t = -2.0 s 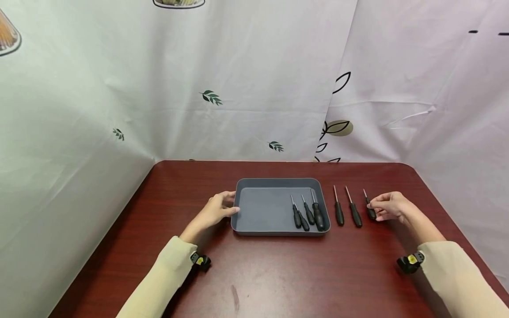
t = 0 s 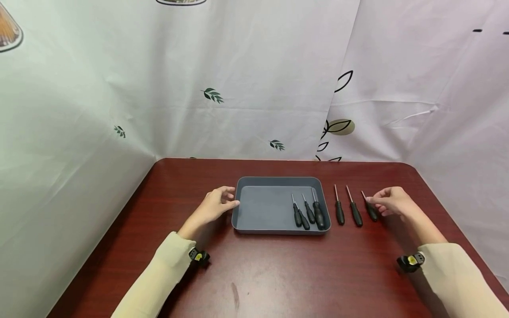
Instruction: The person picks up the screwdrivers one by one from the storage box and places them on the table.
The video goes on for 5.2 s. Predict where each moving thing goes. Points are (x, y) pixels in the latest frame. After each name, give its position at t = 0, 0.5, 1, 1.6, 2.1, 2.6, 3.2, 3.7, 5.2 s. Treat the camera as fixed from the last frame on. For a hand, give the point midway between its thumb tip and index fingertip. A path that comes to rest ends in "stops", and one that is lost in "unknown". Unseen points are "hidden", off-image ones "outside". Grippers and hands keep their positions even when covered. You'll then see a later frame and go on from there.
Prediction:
left hand: (233, 197) (236, 196) (247, 198) (259, 203) (269, 206) (277, 206) (285, 208) (291, 209) (293, 212)
right hand: (370, 203) (358, 196) (334, 197) (319, 193) stops

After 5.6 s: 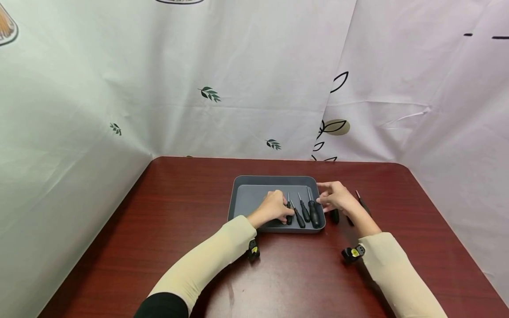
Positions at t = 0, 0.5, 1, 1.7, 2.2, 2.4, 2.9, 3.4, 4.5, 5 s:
small black-handled screwdriver: (289, 210) (287, 211) (284, 210) (282, 207) (281, 206) (280, 204) (273, 201) (262, 198) (236, 192) (228, 193)
left hand: (288, 211) (286, 213) (284, 213) (281, 211) (280, 209) (278, 207) (271, 204) (260, 201) (232, 194) (223, 195)

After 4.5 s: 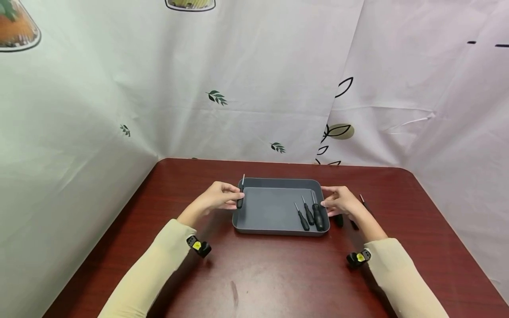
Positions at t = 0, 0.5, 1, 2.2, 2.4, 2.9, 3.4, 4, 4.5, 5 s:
small black-handled screwdriver: (241, 193) (234, 194) (229, 197) (226, 203) (226, 204) (225, 205) (225, 205) (225, 205) (233, 202) (233, 202)
left hand: (237, 196) (229, 196) (224, 199) (222, 205) (221, 206) (221, 209) (221, 210) (220, 207) (221, 203) (224, 200)

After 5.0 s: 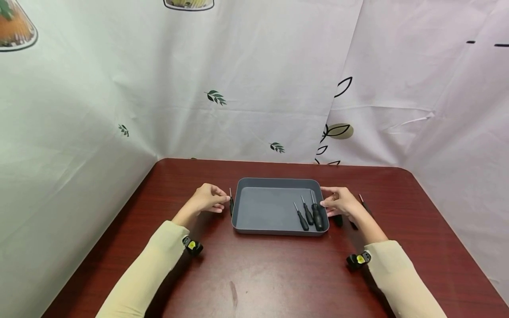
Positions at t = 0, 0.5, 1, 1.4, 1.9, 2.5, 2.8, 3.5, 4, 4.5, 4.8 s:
left hand: (223, 200) (232, 200) (240, 203) (250, 205) (261, 206) (272, 209) (276, 209) (288, 210) (293, 210) (298, 213) (299, 213)

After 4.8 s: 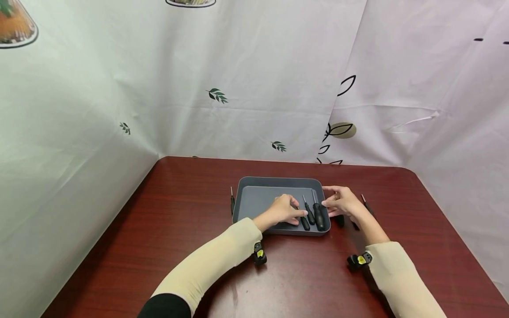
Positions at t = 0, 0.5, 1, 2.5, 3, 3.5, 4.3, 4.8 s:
small black-handled screwdriver: (303, 218) (303, 219) (303, 219) (298, 218) (296, 217) (295, 215) (296, 213) (292, 211)

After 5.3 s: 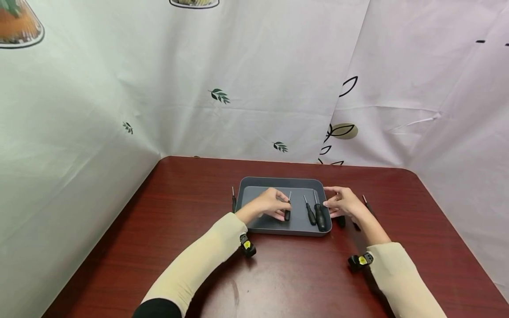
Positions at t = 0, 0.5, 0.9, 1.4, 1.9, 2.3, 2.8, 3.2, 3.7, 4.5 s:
small black-handled screwdriver: (288, 209) (281, 207) (277, 206) (270, 203) (265, 200) (256, 197) (243, 194) (234, 193) (227, 194) (221, 196)
left hand: (288, 208) (282, 206) (277, 205) (271, 202) (264, 199) (255, 194) (242, 191) (232, 191) (224, 191) (218, 194)

